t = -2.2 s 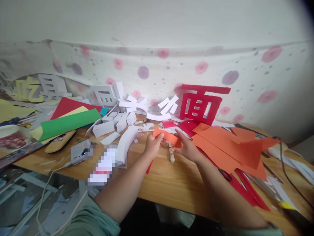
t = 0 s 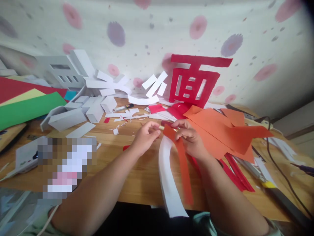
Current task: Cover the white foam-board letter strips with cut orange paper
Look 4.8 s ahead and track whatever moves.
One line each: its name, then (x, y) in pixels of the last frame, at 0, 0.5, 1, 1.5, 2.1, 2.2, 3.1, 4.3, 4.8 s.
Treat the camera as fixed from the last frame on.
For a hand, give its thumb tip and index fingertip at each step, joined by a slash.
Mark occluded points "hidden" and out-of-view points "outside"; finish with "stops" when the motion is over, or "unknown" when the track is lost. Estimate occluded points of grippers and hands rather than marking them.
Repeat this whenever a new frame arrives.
curved orange paper strip: (182, 157) (169, 180) (168, 178) (175, 172) (173, 172) (173, 171) (183, 159) (171, 173) (165, 168)
curved white foam-board piece: (166, 174) (166, 174) (166, 174) (166, 174) (166, 181) (166, 182) (163, 177) (157, 159) (159, 163)
left hand: (160, 131)/(159, 127) (152, 129)/(152, 130) unknown
right hand: (175, 136)/(176, 143) (175, 136)/(169, 132) (172, 136)/(174, 133) (170, 134)/(170, 135) (170, 133)/(171, 134) (171, 132)/(173, 134) (181, 128)/(181, 128) (183, 127)/(183, 129) (177, 130)/(175, 129)

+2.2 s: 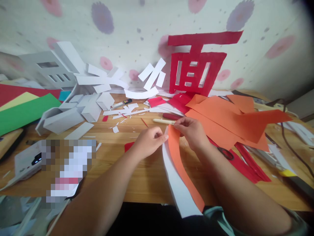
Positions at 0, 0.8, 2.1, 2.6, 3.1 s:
curved orange paper strip: (180, 167) (189, 153) (178, 171) (171, 165) (171, 170)
curved white foam-board piece: (173, 178) (169, 173) (161, 156) (163, 162) (157, 173)
left hand: (168, 136)/(161, 141) (172, 147)/(177, 130) (167, 129)/(172, 124) (135, 169)/(160, 139) (179, 141)/(177, 127)
right hand: (174, 124)/(176, 127) (186, 120)/(185, 119) (188, 118)/(188, 120) (181, 122)/(178, 122) (178, 122)/(175, 121)

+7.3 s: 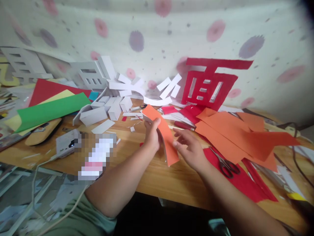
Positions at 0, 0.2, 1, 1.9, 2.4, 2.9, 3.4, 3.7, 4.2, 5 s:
curved orange paper strip: hidden (163, 127) (181, 160) (178, 164) (192, 166) (195, 166) (194, 163) (195, 163) (194, 166) (186, 154)
curved white foam-board piece: hidden (160, 134) (180, 169) (177, 172) (187, 174) (187, 170) stops
right hand: (172, 142)/(171, 128) (163, 148)/(166, 129) (201, 175)/(190, 161) (198, 179)/(190, 164) (228, 191)/(223, 177) (233, 199)/(229, 184) (239, 199)/(238, 185) (232, 190)/(227, 180) (230, 188)/(221, 181) (310, 191)/(307, 187)

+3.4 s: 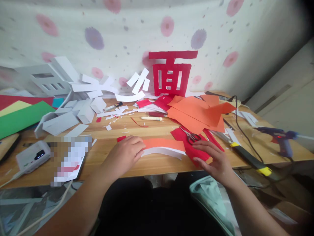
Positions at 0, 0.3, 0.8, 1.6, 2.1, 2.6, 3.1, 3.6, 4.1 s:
curved orange paper strip: (161, 142) (161, 142) (160, 144) (154, 137) (154, 129) (150, 121) (143, 129) stops
blue hot glue gun: (281, 137) (281, 137) (281, 137) (281, 137) (288, 132) (229, 134) (161, 137) (167, 136) (181, 136)
left hand: (143, 150)/(144, 151) (142, 149)/(142, 151) (142, 148)/(142, 151) (139, 143)/(139, 145) (137, 142)/(137, 144) stops
right hand: (193, 157)/(191, 148) (190, 153)/(184, 147) (187, 152)/(181, 150) (235, 139)/(234, 137) (283, 131)/(288, 138) unknown

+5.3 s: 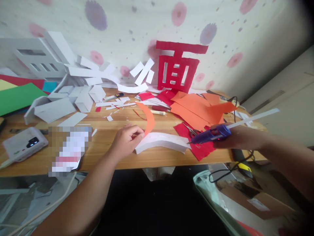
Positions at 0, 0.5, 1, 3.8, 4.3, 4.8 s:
blue hot glue gun: (216, 134) (209, 129) hidden outside (292, 138) (284, 139)
right hand: (214, 144)/(209, 142) (209, 141)/(205, 140) unknown

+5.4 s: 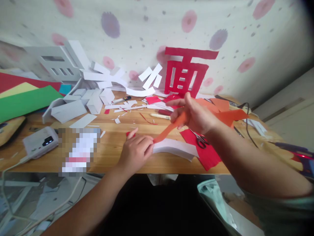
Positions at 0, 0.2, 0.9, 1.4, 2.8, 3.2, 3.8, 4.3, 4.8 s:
curved orange paper strip: (170, 128) (175, 134) (167, 141) (168, 143) (156, 144) (160, 143) (173, 143) (170, 143) (161, 143)
left hand: (151, 144)/(152, 147) (153, 144)/(154, 147) (141, 142)/(136, 144) (140, 141)/(136, 145) (143, 156)/(147, 149) (142, 156)/(148, 150) (144, 156)/(149, 147) (142, 156)/(146, 148) (139, 157)/(142, 151)
right hand: (185, 90)/(166, 106) (186, 123)/(187, 126) (191, 139)/(192, 140) (194, 143)/(193, 146) (154, 174)/(158, 143) (160, 169)/(165, 139) (203, 170)/(201, 139) (193, 173)/(191, 144) (172, 172)/(177, 141)

